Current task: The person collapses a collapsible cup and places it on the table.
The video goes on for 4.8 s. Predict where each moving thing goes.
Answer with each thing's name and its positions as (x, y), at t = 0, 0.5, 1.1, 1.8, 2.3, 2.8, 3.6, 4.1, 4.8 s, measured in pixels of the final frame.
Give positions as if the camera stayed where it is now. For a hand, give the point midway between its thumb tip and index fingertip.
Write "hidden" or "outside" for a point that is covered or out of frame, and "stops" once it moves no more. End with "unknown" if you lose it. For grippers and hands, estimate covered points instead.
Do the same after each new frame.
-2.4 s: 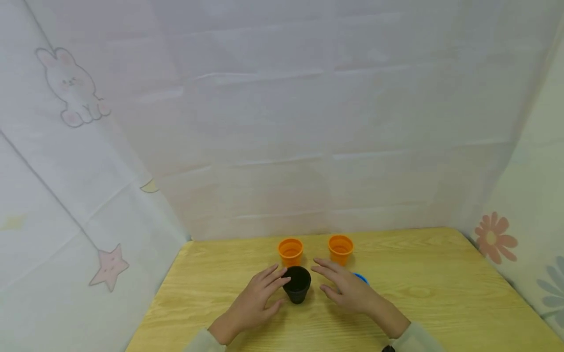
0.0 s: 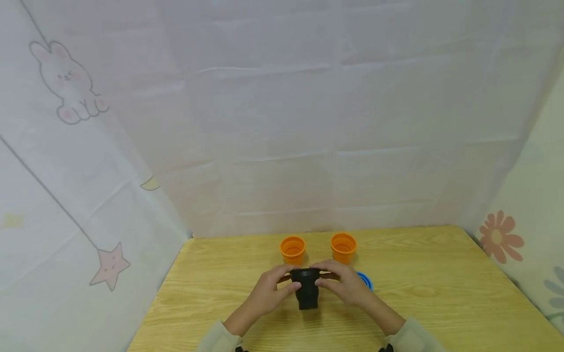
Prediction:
black collapsible cup: (306, 287) (308, 292) (311, 296) (313, 300) (313, 295) (314, 295) (316, 297) (316, 302) (317, 303)
left hand: (295, 276) (295, 279) (298, 283) (300, 288) (301, 285) (300, 288) (304, 289) (307, 293) (306, 294)
right hand: (306, 274) (307, 276) (308, 282) (308, 288) (310, 285) (311, 283) (317, 289) (314, 296) (314, 297)

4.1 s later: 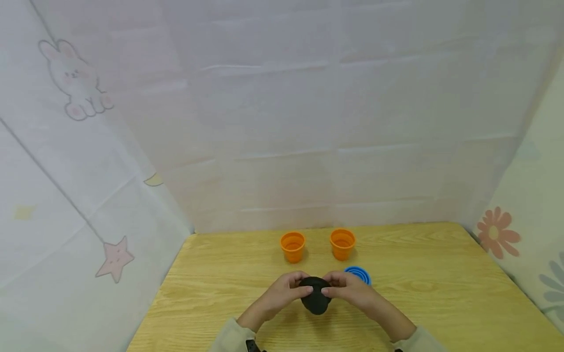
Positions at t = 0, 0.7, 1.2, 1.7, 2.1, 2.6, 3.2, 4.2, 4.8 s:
black collapsible cup: (316, 294) (316, 295) (316, 292) (316, 291) (317, 290) (317, 292) (316, 279) (317, 278) (318, 287)
left hand: (306, 286) (306, 287) (305, 283) (305, 282) (306, 280) (307, 282) (303, 271) (305, 273) (305, 276)
right hand: (314, 289) (313, 290) (314, 285) (313, 280) (312, 282) (313, 282) (317, 274) (317, 271) (315, 276)

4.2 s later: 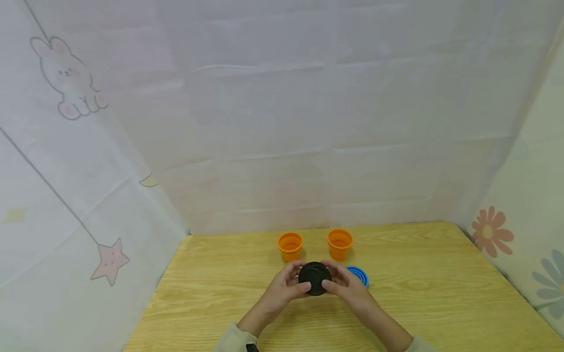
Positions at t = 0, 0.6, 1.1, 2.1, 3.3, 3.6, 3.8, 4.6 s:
black collapsible cup: (315, 279) (315, 287) (313, 280) (317, 293) (318, 297) (319, 294) stops
left hand: (303, 274) (303, 277) (298, 271) (304, 281) (307, 286) (307, 280) stops
right hand: (315, 272) (313, 276) (315, 272) (313, 277) (313, 284) (315, 279) stops

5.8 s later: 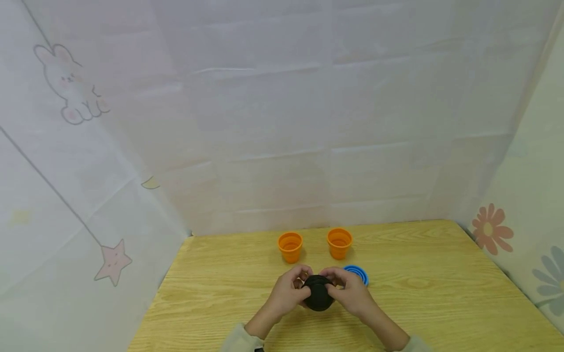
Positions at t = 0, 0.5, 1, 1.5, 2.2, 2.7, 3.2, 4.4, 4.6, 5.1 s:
black collapsible cup: (318, 292) (319, 288) (318, 288) (316, 289) (314, 290) (314, 284) (318, 287) (315, 286) (312, 285) (304, 284)
left hand: (306, 284) (306, 279) (305, 279) (304, 281) (302, 282) (301, 281) (305, 293) (297, 276) (296, 277) (290, 278)

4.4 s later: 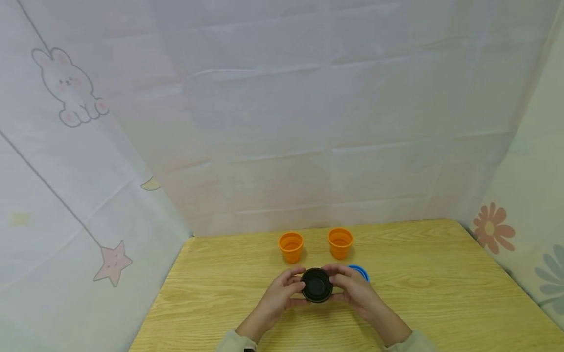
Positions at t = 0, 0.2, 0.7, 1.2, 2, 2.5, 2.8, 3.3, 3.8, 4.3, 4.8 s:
black collapsible cup: (316, 286) (310, 283) (300, 278) (297, 279) (298, 284) (295, 280) stops
left hand: (298, 276) (297, 277) (291, 278) (285, 279) (282, 277) (280, 266) (292, 258) (314, 249) (326, 243) stops
right hand: (317, 274) (315, 273) (308, 273) (301, 275) (299, 272) (309, 264) (318, 255) (332, 237) (338, 234) (337, 240) (338, 241)

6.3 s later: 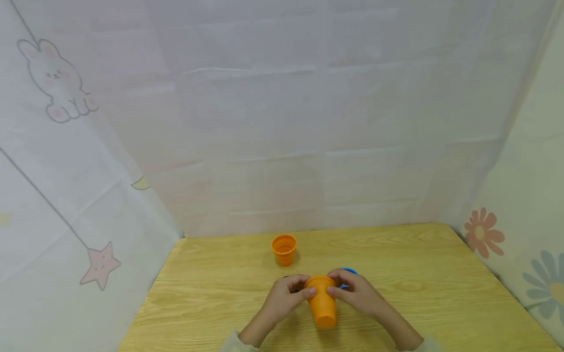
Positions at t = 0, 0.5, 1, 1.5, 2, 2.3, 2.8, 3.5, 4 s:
orange collapsible cup: (322, 301) (320, 310) (319, 304) (320, 302) (318, 301) (317, 306) (317, 314) stops
left hand: (309, 286) (306, 296) (306, 295) (305, 297) (303, 295) (304, 297) (305, 304) stops
right hand: (319, 285) (316, 294) (316, 294) (318, 290) (319, 291) (320, 297) (318, 305) (311, 300) (310, 301)

